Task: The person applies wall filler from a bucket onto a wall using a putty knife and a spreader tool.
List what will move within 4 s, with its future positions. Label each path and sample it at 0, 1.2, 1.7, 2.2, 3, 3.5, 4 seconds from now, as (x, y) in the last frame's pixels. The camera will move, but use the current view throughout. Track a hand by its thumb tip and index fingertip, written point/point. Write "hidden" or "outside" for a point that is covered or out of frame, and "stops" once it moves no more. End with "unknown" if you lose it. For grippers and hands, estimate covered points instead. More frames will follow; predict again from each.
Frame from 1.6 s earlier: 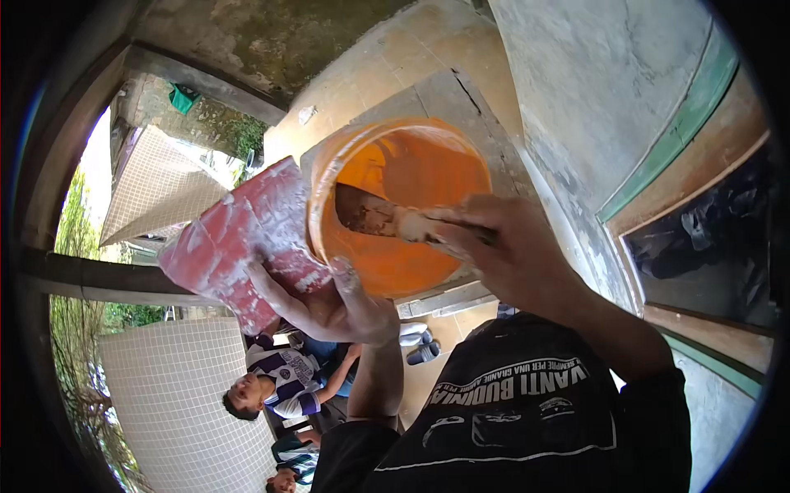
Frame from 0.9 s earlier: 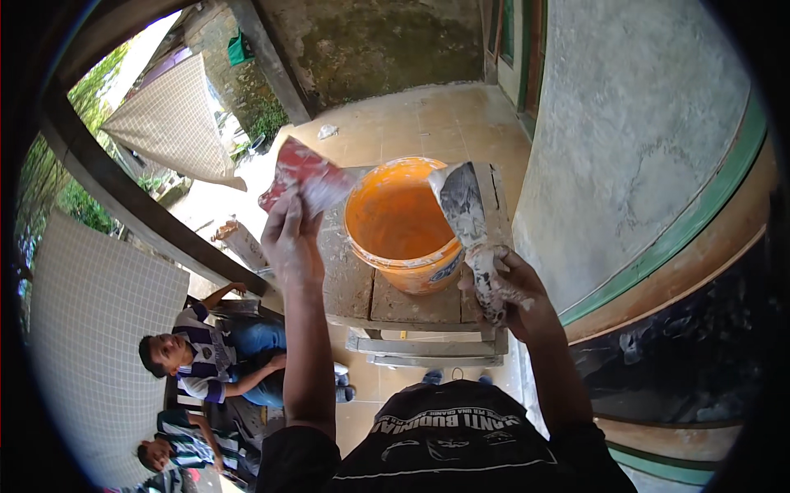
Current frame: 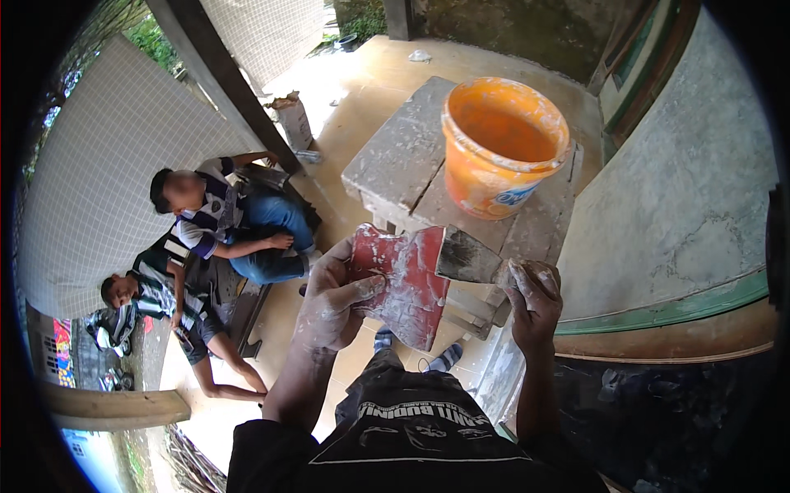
red plastic spreader: (401, 281) (355, 371) (401, 452) outside (415, 428) (446, 421) (489, 410)
metal putty knife: (491, 267) (436, 417) (461, 476) outside outside outside outside
left hand: (381, 282)/(380, 238) (340, 370)/(351, 357) (380, 455)/(393, 443) (392, 492)/outside (408, 426)/(415, 419) (439, 419)/(444, 413) (487, 412)/(494, 406)
right hand: (508, 287)/(511, 268) (439, 442)/(432, 429) outside/(454, 487) outside outside outside outside

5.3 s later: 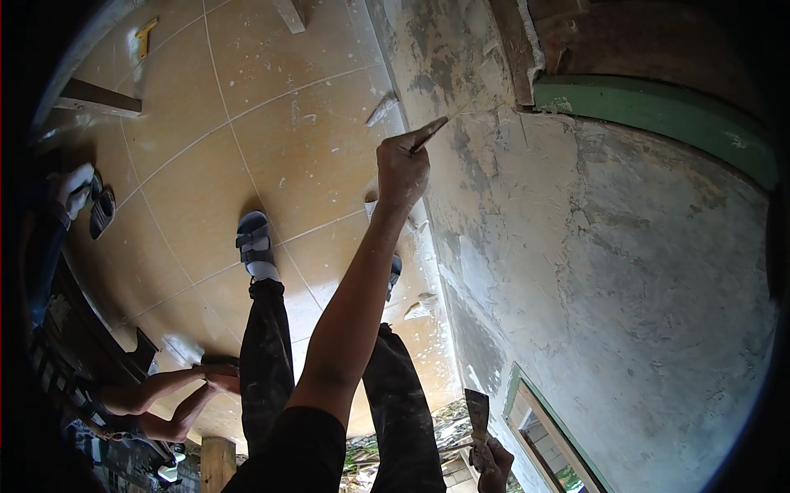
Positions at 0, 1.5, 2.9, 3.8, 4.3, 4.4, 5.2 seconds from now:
red plastic spreader: (427, 133) (447, 73) (463, 228) (514, 249) (442, 257) (441, 262) (404, 344)
metal putty knife: (479, 431) (477, 432) (485, 434) (482, 431) (486, 421) (484, 398) (475, 340)
left hand: (420, 146)/(437, 122) (448, 94)/(454, 63) (457, 248)/(460, 217) (505, 271)/(520, 241) (426, 276)/(426, 259) (422, 281)/(422, 255) (369, 351)/(394, 322)
right hand: (480, 446)/(475, 437) (478, 445)/(473, 439) (485, 447)/(480, 440) (484, 446)/(478, 441) (491, 437)/(477, 435) (496, 415)/(480, 414) (504, 373)/(471, 375)

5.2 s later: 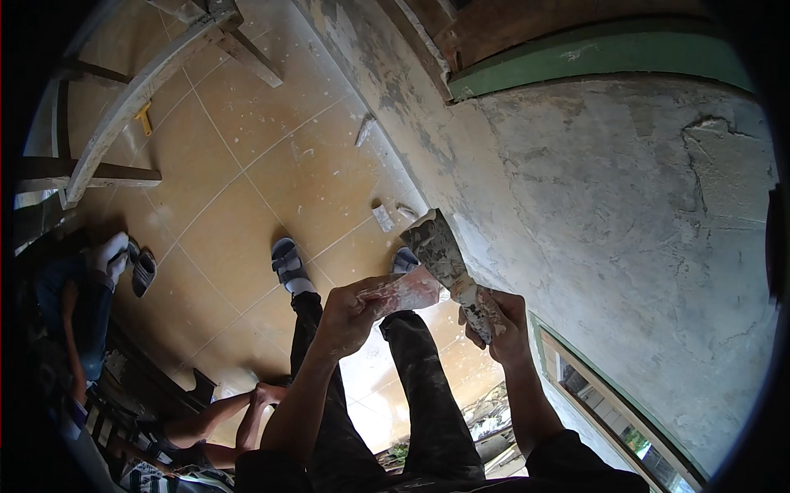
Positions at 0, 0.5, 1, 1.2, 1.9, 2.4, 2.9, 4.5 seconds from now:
red plastic spreader: (405, 292) (400, 225) (443, 181) (408, 144) (467, 183) (364, 275) (186, 462) hidden
metal putty knife: (454, 276) (489, 291) (494, 315) (500, 316) (510, 322) (477, 351) outside hidden
left hand: (381, 303)/(393, 277) (388, 240)/(389, 217) (440, 199)/(447, 175) (415, 175)/(409, 147) (471, 210)/(467, 185) (359, 300)/(351, 281) (172, 470)/(111, 387) unknown
right hand: (484, 297)/(461, 305) (496, 318)/(499, 302) (502, 334)/(499, 322) (506, 336)/(503, 324) (515, 343)/(512, 335) (499, 367)/(481, 373) outside unknown

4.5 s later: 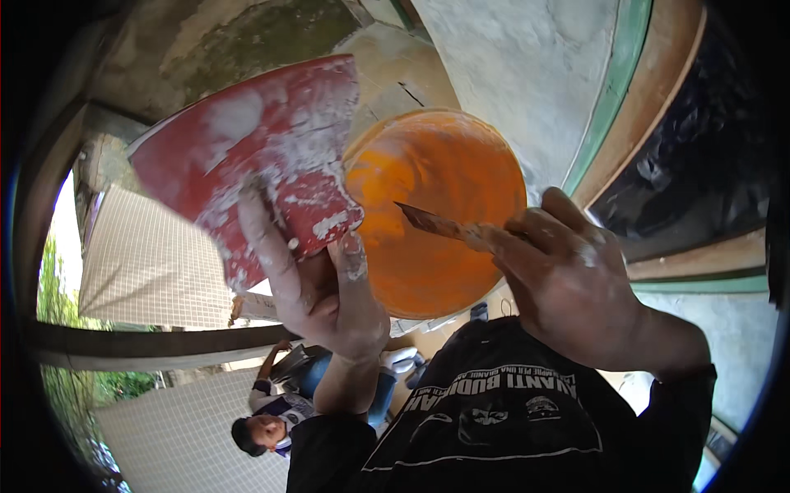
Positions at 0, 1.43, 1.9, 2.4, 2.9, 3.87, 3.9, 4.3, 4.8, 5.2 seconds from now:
red plastic spreader: (257, 160) (247, 162) (451, 266) (544, 307) (573, 329) (629, 368) (626, 366) (570, 357) (574, 324) (572, 319)
metal putty knife: (463, 232) (471, 194) (561, 208) (618, 272) (606, 357) (663, 371) (664, 371) (634, 386) (597, 350) (590, 339)
left hand: (344, 234)/(248, 189) (278, 193)/(243, 165) (413, 282)/(353, 219) (518, 310)/(521, 271) (555, 337)/(566, 321) (617, 368)/(624, 353) (615, 368)/(622, 352) (561, 361)/(562, 351) (566, 333)/(565, 325) (562, 328)/(568, 318)
right hand: (522, 262)/(504, 234) (535, 224)/(509, 198) (583, 241)/(564, 212) (641, 288)/(639, 281) (622, 381)/(616, 371) (666, 389)/(671, 379) (667, 387)/(672, 377) (642, 397)/(637, 390) (606, 359)/(598, 359) (600, 345)/(592, 348)

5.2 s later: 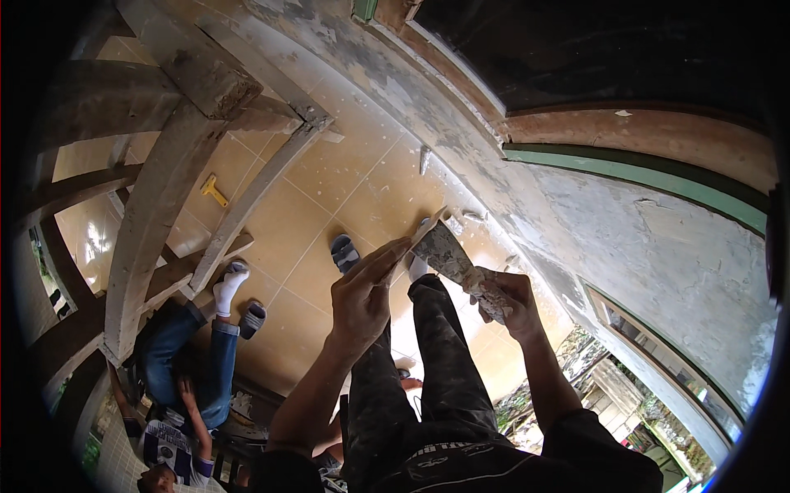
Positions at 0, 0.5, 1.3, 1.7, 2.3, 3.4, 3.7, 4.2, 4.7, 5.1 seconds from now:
red plastic spreader: (411, 243) (369, 259) (397, 279) (440, 263) (453, 268) (405, 177) (412, 121) (416, 136) (408, 113) (413, 118)
metal putty knife: (462, 270) (476, 267) (480, 261) (497, 258) (506, 251) (493, 253) (496, 251) (503, 251) stops
left hand: (391, 267)/(400, 243) (353, 274)/(356, 254) (381, 278)/(384, 261) (429, 271)/(426, 252) (435, 271)/(434, 255) (399, 185)/(400, 180) (413, 134)/(411, 126) (418, 140)/(416, 125) (420, 123)/(415, 108) (423, 132)/(417, 115)
right hand: (486, 285)/(470, 286) (498, 291)/(480, 277) (497, 283)/(497, 267) (520, 278)/(501, 272) (521, 274)/(524, 258) (502, 262)/(493, 266) (504, 260)/(495, 265) (511, 262)/(501, 266) stops

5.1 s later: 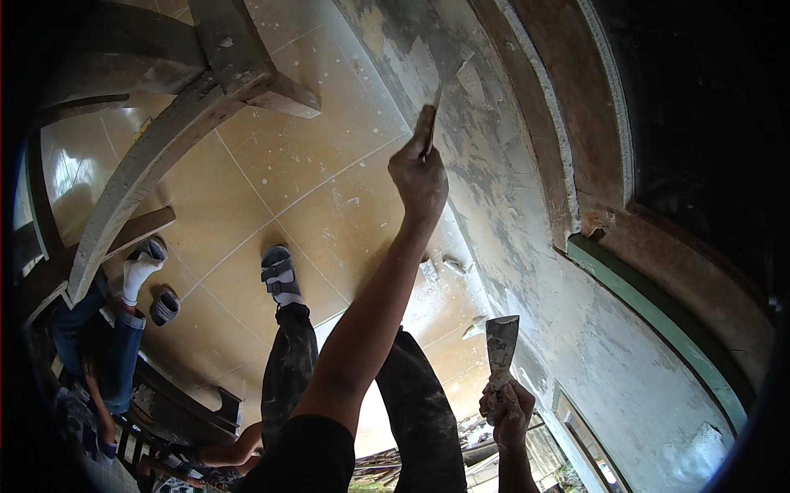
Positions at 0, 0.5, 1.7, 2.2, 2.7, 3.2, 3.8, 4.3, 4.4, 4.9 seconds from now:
red plastic spreader: (433, 117) (468, 104) (484, 215) (467, 179) (512, 163) (451, 102) (525, 169) (514, 157) (538, 245) (525, 250)
metal putty knife: (501, 367) (502, 366) (506, 378) (512, 378) (521, 379) (521, 383) (521, 385) (524, 383) (526, 386) (534, 395)
left hand: (441, 146)/(441, 115) (480, 150)/(477, 116) (477, 237)/(487, 207) (473, 210)/(473, 182) (510, 214)/(514, 179) (478, 154)/(466, 112) (519, 220)/(525, 184) (518, 199)/(514, 160) (525, 272)/(530, 241) (520, 284)/(525, 256)
right hand: (507, 386)/(491, 387) (509, 384)/(493, 382) (511, 398)/(495, 394) (513, 397)/(497, 393) (520, 400)/(504, 395) (522, 402)/(507, 399) (521, 405)/(505, 399) (525, 404)/(509, 400) (527, 407)/(510, 402) (537, 417)/(518, 412)

